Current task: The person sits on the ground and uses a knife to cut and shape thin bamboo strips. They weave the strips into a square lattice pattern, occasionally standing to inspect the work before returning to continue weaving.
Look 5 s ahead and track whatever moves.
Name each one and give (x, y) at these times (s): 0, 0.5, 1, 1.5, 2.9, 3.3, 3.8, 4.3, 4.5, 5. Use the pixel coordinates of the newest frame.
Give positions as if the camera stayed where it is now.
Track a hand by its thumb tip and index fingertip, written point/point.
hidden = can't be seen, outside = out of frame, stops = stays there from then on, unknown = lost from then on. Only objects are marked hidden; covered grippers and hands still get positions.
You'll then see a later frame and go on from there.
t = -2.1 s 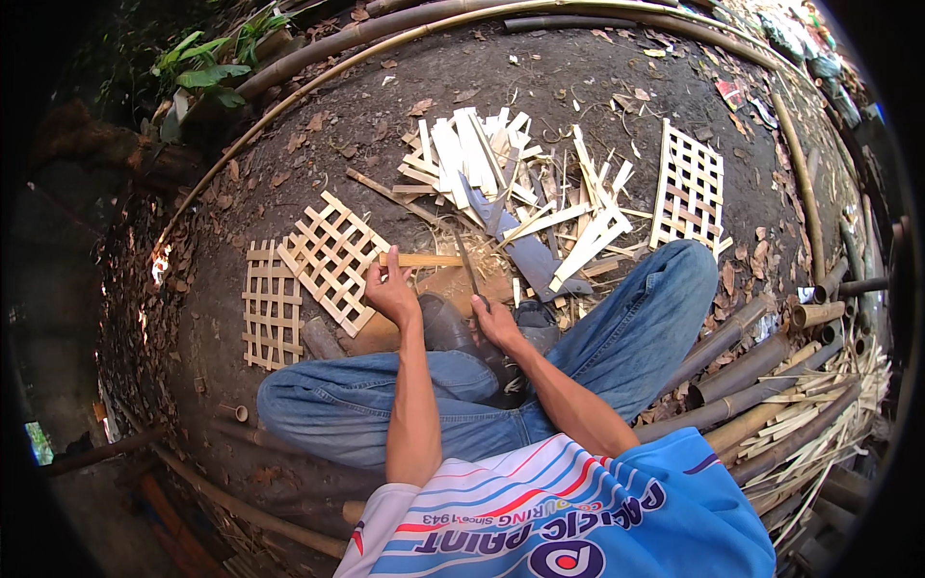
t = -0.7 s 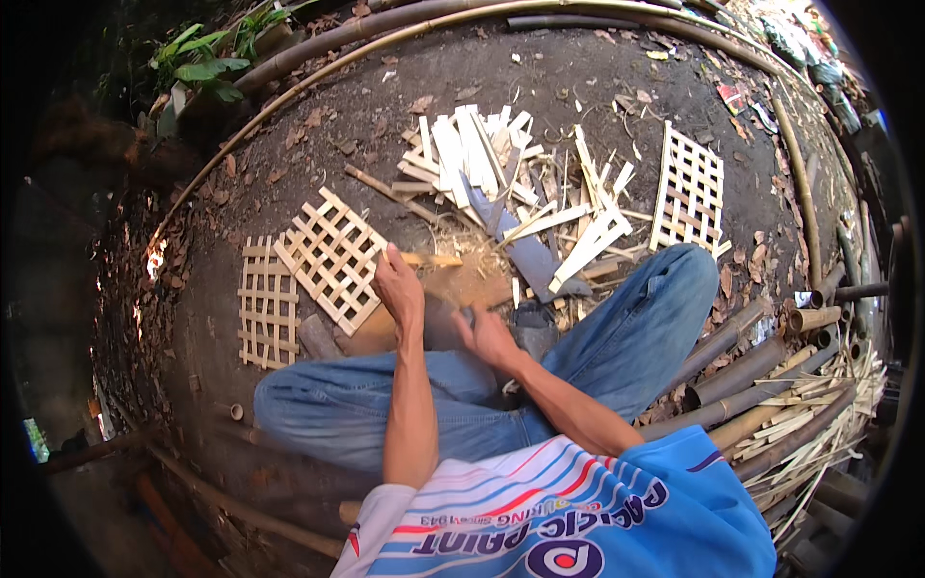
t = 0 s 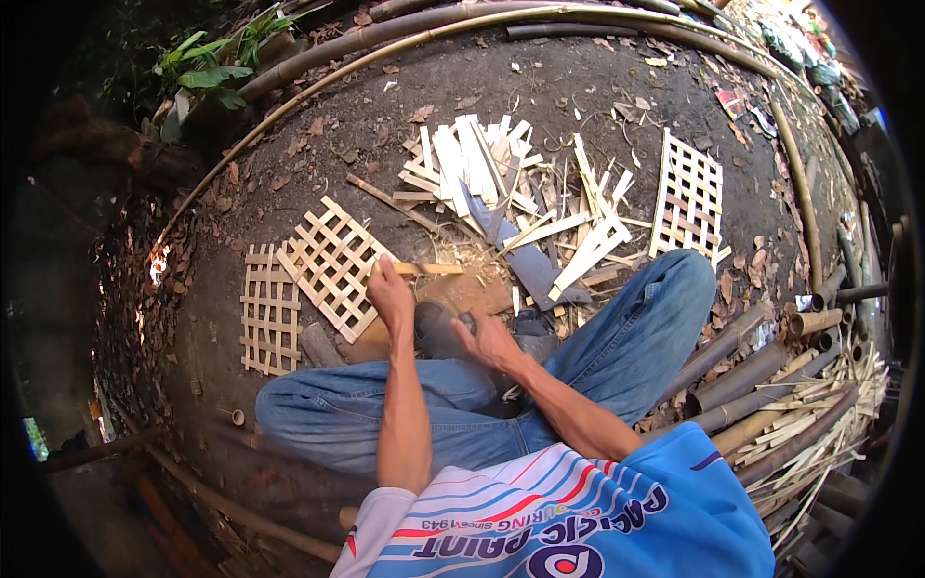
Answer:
long knife with black handle: (454, 306) (464, 302) (479, 266) (485, 240) (425, 305) (442, 302) (476, 289) (440, 304) (446, 304) (466, 296)
flat bamboo strip: (421, 269) (421, 269) (416, 244) (467, 261) (435, 273) stops
left hand: (382, 255)/(394, 264) (388, 249)/(396, 258) (360, 261)/(379, 263) (425, 246)/(416, 236) (396, 269)/(408, 290) (386, 271)/(398, 291) stops
right hand: (461, 312)/(474, 317) (471, 317)/(486, 319) (465, 283)/(465, 300) (459, 266)/(463, 244) (440, 315)/(445, 324) (449, 318)/(458, 326) (468, 314)/(480, 321) (456, 322)/(472, 326) (464, 319)/(477, 325) (469, 314)/(481, 321)

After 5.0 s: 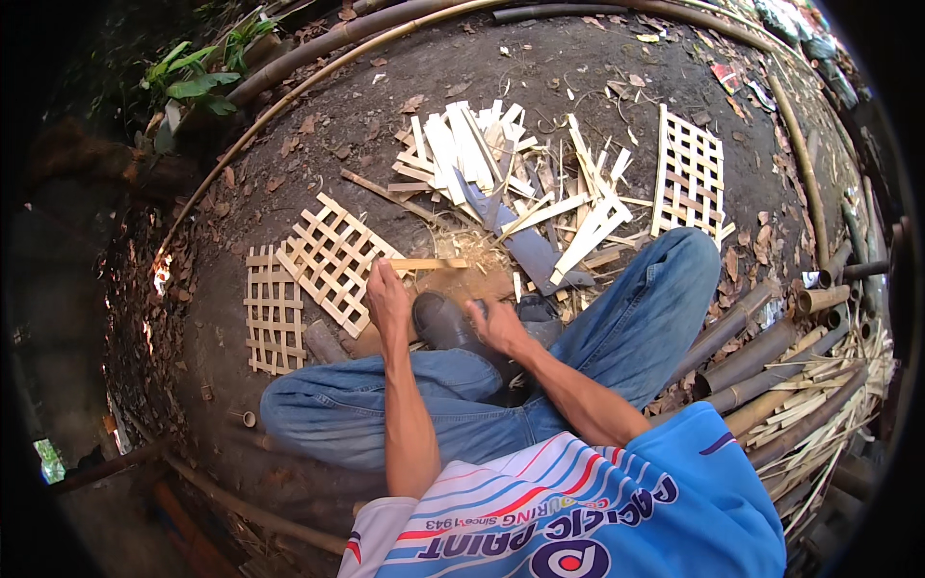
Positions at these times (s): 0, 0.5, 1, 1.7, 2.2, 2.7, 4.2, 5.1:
long knife with black handle: (465, 286) (469, 287) (471, 288) (480, 274) (452, 288) (469, 281) (470, 280) (464, 271)
left hand: (381, 263)/(396, 279) (387, 260)/(397, 274) (389, 256)/(396, 264) (398, 247)/(406, 258) (395, 250)/(405, 262) (396, 250)/(404, 262) (396, 249)/(392, 243) (381, 257)/(378, 245)
right hand: (469, 304)/(483, 310) (468, 305)/(482, 306) (470, 305)/(484, 307) (479, 291)/(485, 302) (452, 305)/(460, 313) (470, 297)/(474, 305) (466, 296)/(472, 307) (465, 302)/(473, 295)

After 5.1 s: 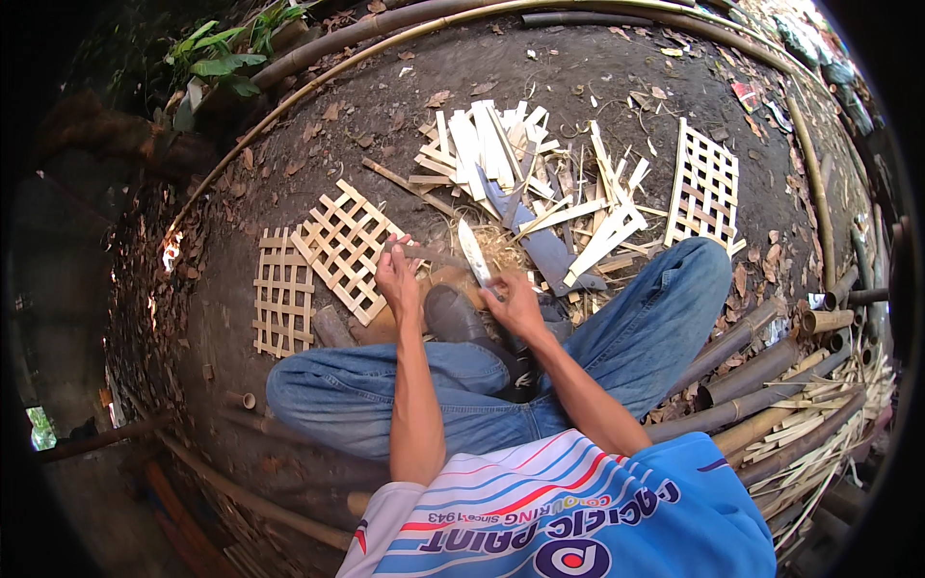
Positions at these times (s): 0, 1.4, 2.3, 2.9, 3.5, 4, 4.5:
long knife with black handle: (478, 266) (483, 268) (467, 269) (464, 267) (523, 220) (493, 254) (486, 276)
left hand: (397, 247)/(395, 235) (438, 264)/(438, 254) (441, 277)/(456, 287) (437, 272)/(448, 279) (444, 270)/(452, 275) (403, 239)/(408, 234) (401, 249)/(397, 241)
right hand: (478, 297)/(486, 291) (485, 296)/(504, 292) (506, 288)/(507, 275) (502, 288)/(499, 274) (512, 260)/(515, 265) (478, 294)/(490, 292) (475, 295)/(488, 298)

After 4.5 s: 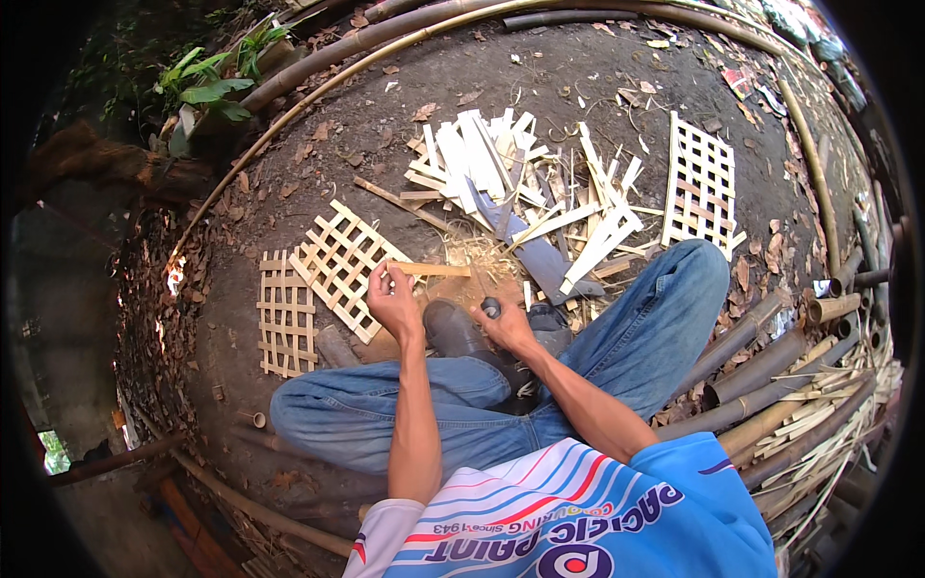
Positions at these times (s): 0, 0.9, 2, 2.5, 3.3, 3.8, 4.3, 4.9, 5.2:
long knife with black handle: (483, 288) (475, 297) (493, 271) (500, 270) (496, 268) (523, 244) (522, 233) (467, 236) (480, 268)
flat bamboo strip: (429, 269) (433, 269) (443, 265) (435, 271) (435, 274) (443, 267) (468, 266) (501, 220) (499, 222)
left hand: (394, 267)/(391, 258) (398, 267)/(392, 257) (414, 258)/(414, 249) (415, 259)/(415, 247) (417, 264)/(410, 244) (393, 273)/(397, 267) (428, 273)/(445, 284) (470, 270)/(466, 254) (472, 268)/(467, 255)
right hand: (472, 308)/(486, 309) (475, 327)/(484, 331) (484, 299)/(490, 304) (489, 296)/(499, 293) (488, 296)/(494, 298) (500, 277)/(506, 272) (498, 265)/(514, 254) (471, 273)/(483, 250) (479, 297)/(477, 273)

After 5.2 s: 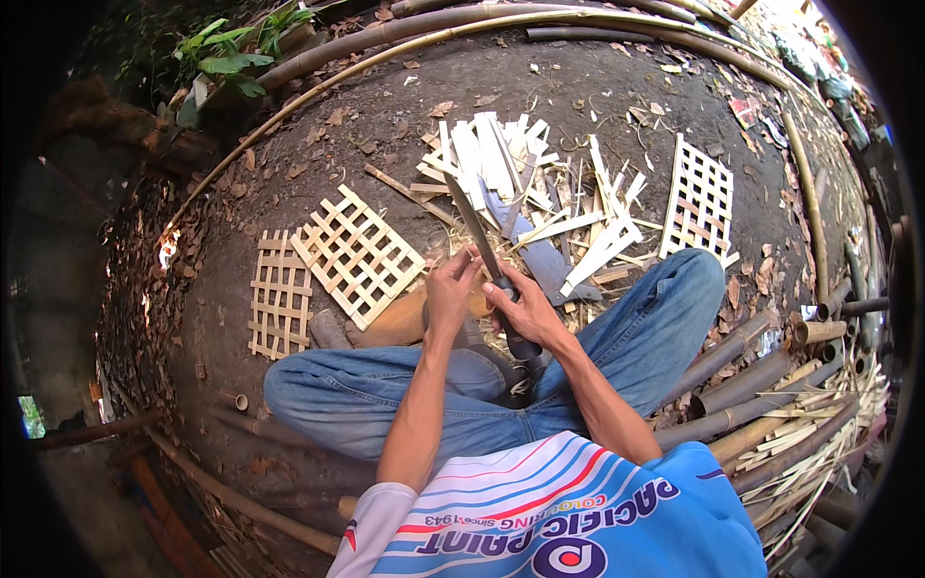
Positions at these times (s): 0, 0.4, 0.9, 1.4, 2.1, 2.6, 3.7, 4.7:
long knife with black handle: (488, 260) (487, 263) (487, 263) (484, 262) (479, 259) (473, 264) (471, 292) (436, 289)
flat bamboo strip: (509, 220) (506, 223) (509, 223) (508, 223) (503, 234) (451, 254) (450, 274) (431, 271)
left hand: (478, 261)/(475, 248) (478, 267)/(480, 249) (482, 266)/(481, 250) (478, 266)/(480, 253) (477, 264)/(475, 251) (448, 266)/(446, 269) (419, 261)/(425, 283) (393, 264)/(408, 293)
right hand: (487, 288)/(484, 266) (491, 280)/(478, 265) (493, 279)/(481, 272) (488, 283)/(485, 258) (487, 283)/(484, 252) (478, 285)/(474, 252) (470, 305)/(483, 302) (447, 311)/(459, 315)

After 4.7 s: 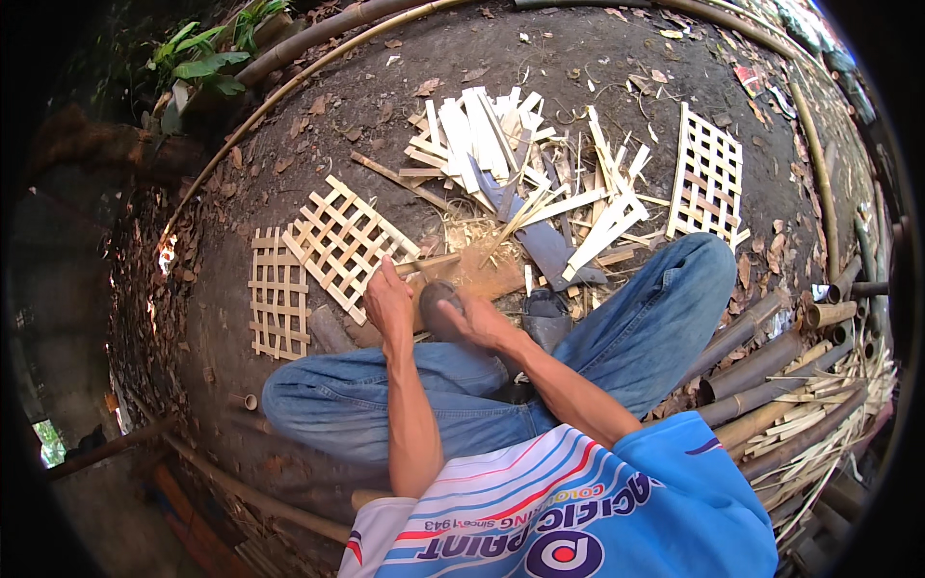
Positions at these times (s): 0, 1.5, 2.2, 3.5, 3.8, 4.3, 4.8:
long knife with black handle: (431, 282) (467, 276) (466, 278) (449, 283) (477, 277) (482, 235) (466, 250)
flat bamboo strip: (423, 264) (420, 262) (415, 257) (421, 258) (419, 246) (424, 195) (436, 229)
left hand: (383, 261)/(402, 289) (380, 251)/(395, 261) (399, 250)/(400, 255) (401, 254)/(407, 251) (413, 246)/(416, 241) (423, 233)/(433, 234) (422, 269)/(419, 264)
right hand: (443, 305)/(457, 307) (469, 296)/(488, 307) (462, 302)/(473, 309) (456, 305)/(467, 309) (479, 305)/(496, 301) (487, 275)/(497, 269) (505, 277)/(509, 263)

